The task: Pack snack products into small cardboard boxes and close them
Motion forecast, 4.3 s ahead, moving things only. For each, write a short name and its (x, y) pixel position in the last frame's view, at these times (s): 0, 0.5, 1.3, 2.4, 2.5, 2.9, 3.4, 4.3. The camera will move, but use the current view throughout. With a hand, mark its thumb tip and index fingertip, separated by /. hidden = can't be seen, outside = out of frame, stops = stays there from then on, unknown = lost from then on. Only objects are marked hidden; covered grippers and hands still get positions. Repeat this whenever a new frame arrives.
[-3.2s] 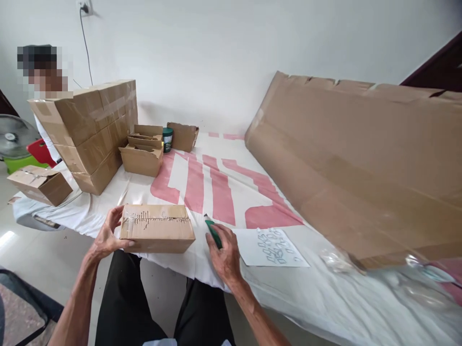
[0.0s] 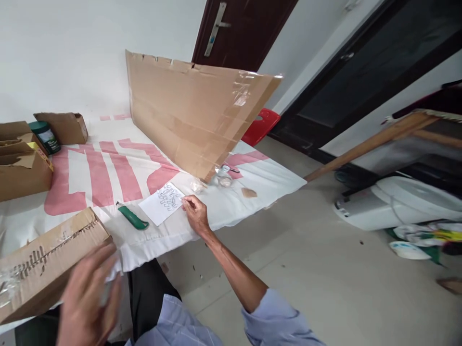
small taped cardboard box: (49, 263) (49, 263) (49, 263) (49, 263) (49, 263) (49, 263) (49, 263) (66, 263)
right hand: (183, 201)/(182, 203) (191, 208)/(189, 211) (161, 207)/(158, 212) (159, 203)/(152, 205) (157, 204)/(152, 207) (159, 205)/(153, 207) (159, 202)/(153, 205) (131, 228)/(125, 225)

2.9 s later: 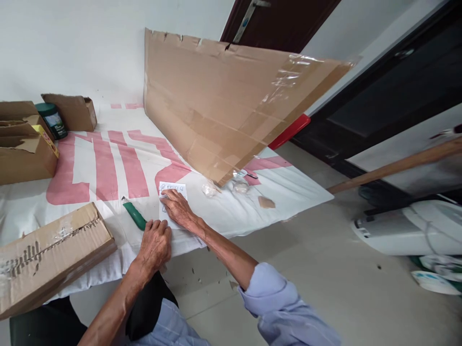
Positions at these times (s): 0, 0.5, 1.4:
small taped cardboard box: (52, 256) (52, 256) (63, 256)
left hand: (168, 241)/(170, 237) (166, 239)/(170, 237) outside
right hand: (165, 203)/(158, 204) (165, 200)/(159, 202) (134, 228)/(127, 224)

